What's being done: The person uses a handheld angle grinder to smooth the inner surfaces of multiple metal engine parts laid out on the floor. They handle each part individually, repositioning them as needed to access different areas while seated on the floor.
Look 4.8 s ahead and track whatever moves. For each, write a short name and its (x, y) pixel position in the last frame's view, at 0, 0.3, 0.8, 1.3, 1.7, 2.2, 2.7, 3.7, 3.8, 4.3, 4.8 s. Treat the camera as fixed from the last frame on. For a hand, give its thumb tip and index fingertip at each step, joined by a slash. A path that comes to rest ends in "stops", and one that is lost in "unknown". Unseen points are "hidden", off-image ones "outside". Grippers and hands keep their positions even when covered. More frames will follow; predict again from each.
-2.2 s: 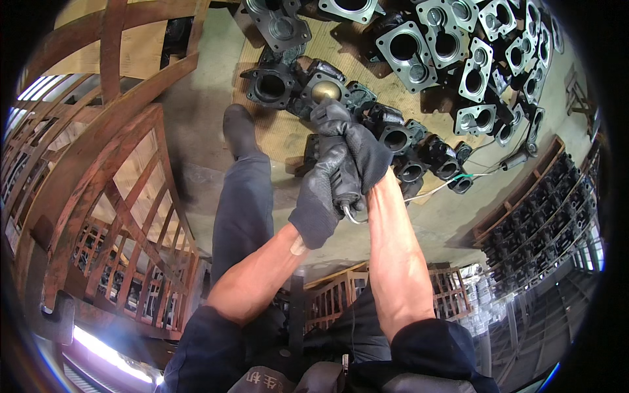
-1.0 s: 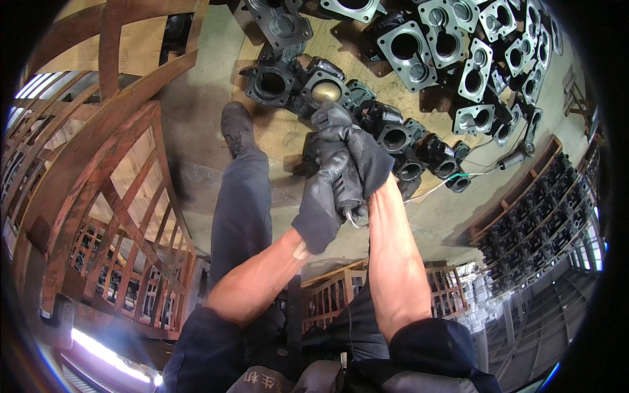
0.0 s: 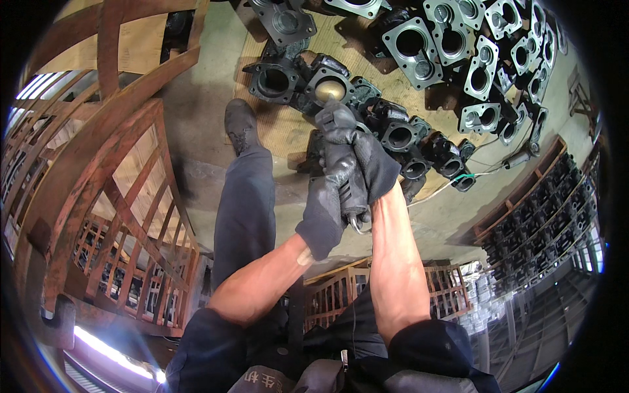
straight die grinder with brass wire brush: (344, 165) (344, 155) (344, 150) (345, 146) (326, 166) (293, 152) (286, 145) (284, 153) (284, 153) (282, 142) (282, 147)
left hand: (342, 161)/(354, 164) (346, 142)/(354, 148) (346, 137)/(353, 145) (345, 134)/(347, 147) (332, 172)/(342, 168) (286, 148)/(309, 147) (280, 140)/(298, 142) (273, 151)/(296, 151) (272, 150)/(295, 151) (271, 130)/(291, 128) (268, 141)/(286, 140)
right hand: (332, 139)/(329, 132) (331, 121)/(325, 114) (331, 115)/(325, 108) (333, 111)/(325, 106) (319, 149)/(305, 141) (278, 132)/(273, 132) (272, 123)/(269, 120) (272, 126)/(272, 131) (270, 125)/(270, 130) (267, 116)/(265, 110) (266, 122)/(264, 117)

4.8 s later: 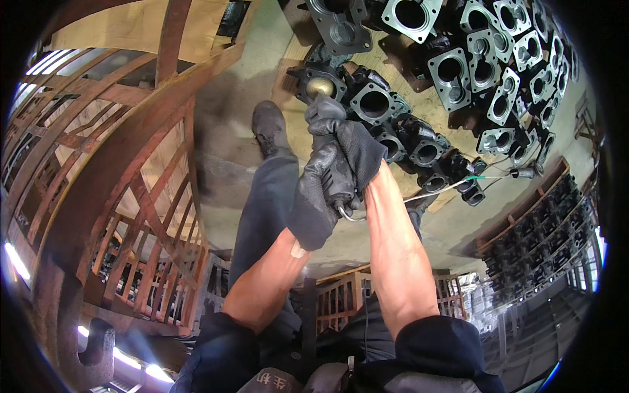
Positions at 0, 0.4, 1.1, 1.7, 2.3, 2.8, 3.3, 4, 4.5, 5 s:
left hand: (325, 150)/(342, 151) (324, 136)/(343, 135) (326, 151)/(346, 153) (326, 137)/(345, 135) (325, 158)/(344, 161) (323, 160)/(346, 162) (324, 149)/(344, 151) (323, 135)/(340, 135) (324, 154)/(343, 156) (328, 145)/(345, 146)
right hand: (318, 130)/(314, 125) (316, 122)/(315, 116) (322, 132)/(316, 130) (322, 125)/(316, 118) (318, 137)/(317, 136) (321, 139)/(318, 137) (317, 131)/(314, 127) (315, 113)/(309, 108) (318, 131)/(317, 132) (322, 122)/(316, 122)

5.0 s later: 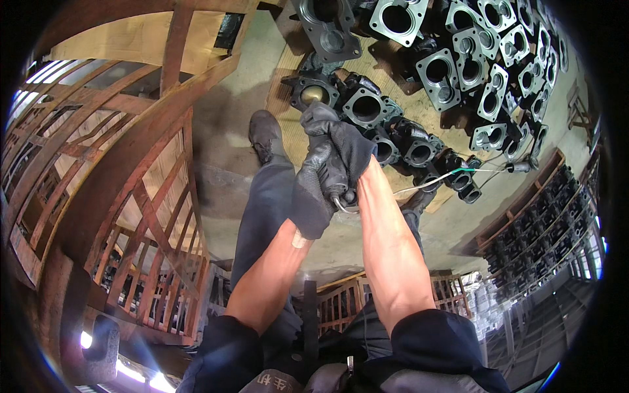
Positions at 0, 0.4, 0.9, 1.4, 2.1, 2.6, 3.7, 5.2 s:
straight die grinder with brass wire brush: (328, 155) (327, 153) (323, 156) (386, 245) (366, 249) (361, 242) (359, 239) (360, 244)
left hand: (322, 148)/(339, 149) (322, 143)/(333, 149) (324, 144)/(338, 142) (386, 253)/(394, 247) (364, 253)/(371, 250) (357, 242)/(366, 239) stops
right hand: (316, 127)/(310, 128) (313, 126)/(310, 123) (310, 129)/(306, 125) (378, 240)/(373, 233) (358, 237)/(357, 235) (353, 228)/(352, 226) (351, 224)/(347, 222) (348, 227)/(349, 225)

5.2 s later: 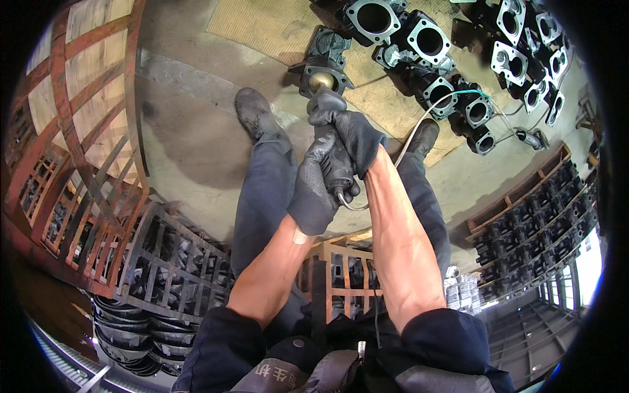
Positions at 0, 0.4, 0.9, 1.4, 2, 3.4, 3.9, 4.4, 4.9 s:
left hand: (326, 137)/(339, 139) (325, 141)/(338, 142) (326, 131)/(340, 133) (327, 139)/(343, 136) (324, 143)/(340, 143) (326, 147)/(343, 148) (328, 134)/(345, 137) (332, 150)/(345, 153) (333, 144)/(346, 148)
right hand: (317, 118)/(320, 120) (318, 124)/(319, 123) (317, 117)/(318, 116) (318, 119)/(321, 123) (317, 123)/(321, 127) (319, 127)/(323, 130) (321, 117)/(321, 118) (325, 129)/(324, 132) (325, 125)/(323, 126)

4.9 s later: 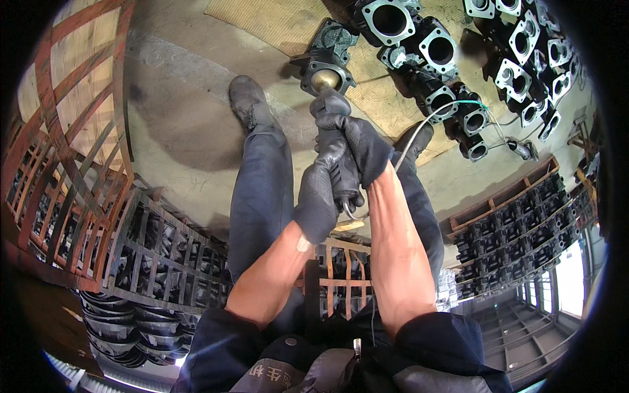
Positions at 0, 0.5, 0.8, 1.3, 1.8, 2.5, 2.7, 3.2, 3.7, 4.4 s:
straight die grinder with brass wire brush: (339, 153) (333, 158) (329, 150) (331, 139) (306, 147) (450, 177) (499, 199) (524, 259) (508, 276) (487, 312)
left hand: (336, 148)/(348, 152) (335, 154)/(345, 155) (330, 142)/(341, 143) (331, 126)/(344, 130) (324, 146)/(335, 153) (481, 279)/(480, 262) (511, 326)/(515, 305) (492, 357)/(510, 338) (476, 314)/(479, 310) (485, 318)/(485, 315)
right hand: (327, 125)/(324, 125) (327, 127)/(324, 131) (321, 117)/(319, 118) (323, 106)/(320, 105) (317, 120)/(314, 124) (535, 278)/(533, 255) (544, 295)/(545, 263) (522, 349)/(534, 333) (512, 335)/(517, 324) (491, 343)/(495, 341)

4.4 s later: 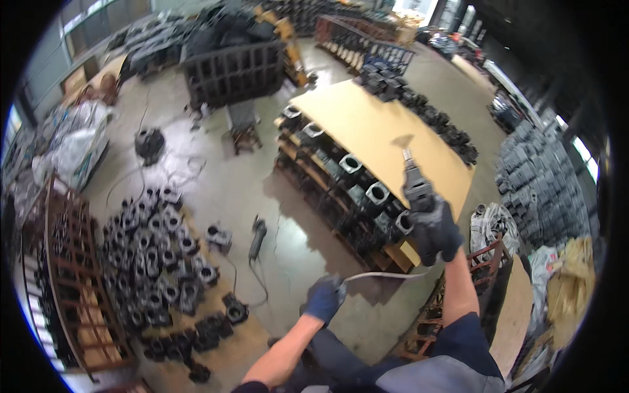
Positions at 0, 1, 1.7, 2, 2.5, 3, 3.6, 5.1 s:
straight die grinder with brass wire brush: (421, 206) (345, 226) (336, 214) (323, 219) (316, 221) stops
black angle grinder with wire cup brush: (258, 239) (258, 239) (258, 239) (258, 239) (250, 243) (271, 233) (259, 252) (239, 293)
left hand: (344, 285)/(341, 286) (251, 311)/(241, 308) (235, 312)/(230, 301) (240, 312)/(232, 300) (259, 298)/(258, 300) (250, 292)/(244, 287) (270, 268)/(258, 264) (264, 282)/(259, 280)
right hand: (414, 217)/(415, 203) (331, 236)/(330, 232) (317, 227)/(321, 225) (302, 230)/(307, 227) (244, 222)/(244, 222) (274, 223)/(272, 222) (262, 234)/(258, 235) (241, 290)/(240, 281)

